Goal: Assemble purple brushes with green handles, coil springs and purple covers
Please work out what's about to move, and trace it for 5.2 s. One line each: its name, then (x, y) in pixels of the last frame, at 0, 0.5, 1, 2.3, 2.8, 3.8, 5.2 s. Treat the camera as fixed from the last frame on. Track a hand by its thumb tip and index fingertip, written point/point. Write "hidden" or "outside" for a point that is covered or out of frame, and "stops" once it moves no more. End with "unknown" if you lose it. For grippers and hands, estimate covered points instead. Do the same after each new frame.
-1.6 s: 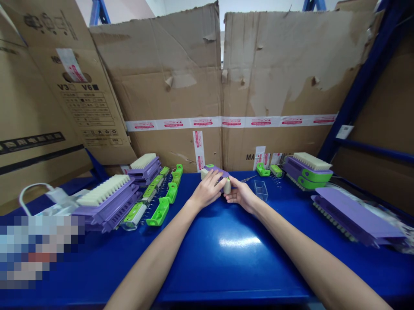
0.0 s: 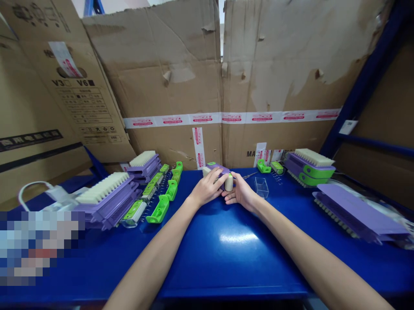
purple brush with green handle: (217, 171) (219, 172) (213, 170) (214, 171) (214, 175) (221, 178) (239, 199)
clear plastic cover: (261, 186) (261, 186) (265, 188) (232, 179) (233, 181) (241, 179) (225, 179)
cream roller insert: (228, 183) (228, 183) (223, 175) (226, 176) (230, 180) hidden hidden
left hand: (222, 187)/(227, 176) (222, 187)/(228, 176) (216, 181)/(219, 163) (221, 183)/(223, 169) (224, 187)/(229, 176) (222, 189)/(217, 166) (224, 176)/(221, 178)
right hand: (232, 172)/(223, 185) (231, 172)/(222, 184) (246, 164)/(234, 167) (231, 175)/(236, 157) (231, 174)/(237, 158) (235, 171)/(239, 166) (233, 173)/(233, 166)

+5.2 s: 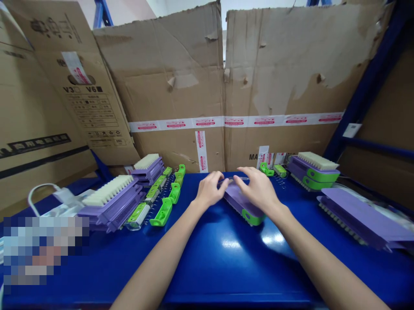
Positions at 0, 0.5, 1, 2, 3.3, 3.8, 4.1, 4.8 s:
purple brush with green handle: (243, 203) (247, 201) (264, 203) (264, 203) (347, 209) (360, 216) stops
clear plastic cover: (228, 183) (232, 184) (239, 185) hidden hidden hidden hidden hidden
purple brush body: (363, 217) (342, 207) (319, 196) (220, 179) (223, 178) (221, 175) (218, 175) (222, 177)
left hand: (227, 180)/(224, 181) (234, 185)/(227, 183) (229, 175)/(225, 174) (222, 176)/(223, 174) (231, 186)/(226, 177) (224, 182)/(221, 172) (223, 186)/(220, 171) (218, 181)/(211, 166)

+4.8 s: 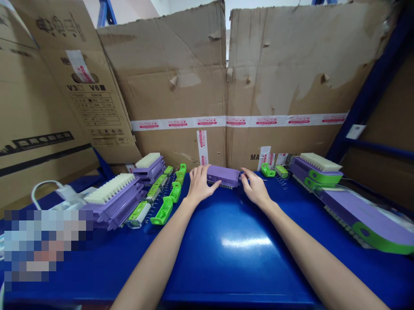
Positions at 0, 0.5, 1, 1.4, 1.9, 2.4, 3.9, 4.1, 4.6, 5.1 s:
purple brush body: (223, 177) (224, 179) (232, 186) (221, 177) (221, 177) (221, 177) (220, 181) (221, 181) (221, 183) (217, 186)
green handle end cap: (268, 171) (268, 171) (268, 171) (268, 171) (267, 170) (267, 171) (236, 187) stops
left hand: (219, 181)/(211, 166) (219, 181)/(211, 166) (232, 192)/(226, 180) (221, 182)/(213, 175) (221, 182)/(213, 176) (221, 182)/(214, 176) (229, 197)/(218, 179) (231, 196)/(220, 173) (229, 197)/(224, 173) (228, 196)/(228, 178)
right hand: (243, 175)/(239, 169) (249, 171)/(244, 168) (250, 171)/(245, 170) (263, 176)/(263, 171) (267, 175)/(270, 175) (270, 178)/(270, 178) (238, 176)/(237, 173) (237, 176)/(236, 174) (236, 176)/(235, 170) (235, 179)/(233, 170)

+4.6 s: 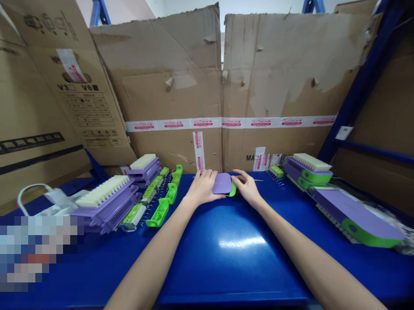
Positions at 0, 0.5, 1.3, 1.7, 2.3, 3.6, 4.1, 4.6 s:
purple brush body: (217, 184) (214, 186) (214, 185) (214, 186) (219, 184) (223, 178) stops
green handle end cap: (232, 189) (231, 190) (229, 186) (228, 186) hidden (209, 173) hidden hidden
left hand: (225, 197)/(220, 174) (224, 197)/(224, 179) (223, 194)/(224, 178) (221, 194)/(222, 177) (216, 192)/(216, 172) (206, 176)/(206, 168) (210, 180)/(210, 171) (210, 180)/(211, 172)
right hand: (232, 177)/(231, 171) (231, 179)/(229, 171) (225, 182)/(227, 171) (224, 182)/(227, 171) (231, 179)/(234, 171) (242, 173)/(240, 171) (263, 171)/(263, 166) (273, 176)/(274, 173)

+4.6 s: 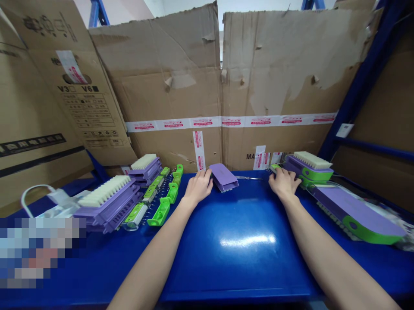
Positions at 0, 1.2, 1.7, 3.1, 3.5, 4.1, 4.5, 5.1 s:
purple brush body: (224, 177) (224, 177) (224, 177) (223, 177) (222, 175) (219, 169) stops
small green slotted plate: (276, 168) (276, 169) (275, 171) (276, 171) (265, 168) (251, 169) (229, 190) (224, 190)
left hand: (211, 179)/(211, 171) (212, 180)/(212, 171) (212, 180)/(213, 172) (219, 184)/(219, 179) (227, 189)/(227, 182) (226, 192)/(226, 178) (226, 192)/(227, 185) (221, 190)/(223, 186)
right hand: (274, 174)/(275, 171) (272, 175)/(274, 171) (275, 175)/(275, 173) (279, 174)/(275, 168) (266, 171)/(259, 165) (256, 172)/(247, 167) (233, 187)/(228, 181) (269, 179)/(268, 177)

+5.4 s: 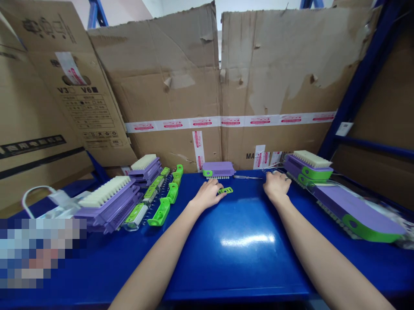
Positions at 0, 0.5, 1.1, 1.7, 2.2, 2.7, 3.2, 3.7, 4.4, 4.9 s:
small green slotted plate: (225, 190) (227, 191) (225, 184) (225, 183) (222, 181) (222, 186) (222, 184) (224, 180) stops
left hand: (226, 194)/(223, 190) (225, 191)/(224, 190) (223, 185)/(226, 183) (225, 185)/(226, 180) (221, 183)/(222, 175) (225, 186)/(226, 180) (233, 188)/(226, 183) (232, 186)/(229, 186) (232, 183)/(229, 185) (229, 186)/(228, 173)
right hand: (269, 181)/(269, 178) (255, 172)/(248, 161) (229, 184)/(228, 176) (231, 181)/(232, 173) (228, 180)/(233, 177) (229, 178)/(235, 178) (228, 177)/(235, 180) (228, 178)/(232, 177) (229, 180)/(231, 180) (228, 182)/(230, 182)

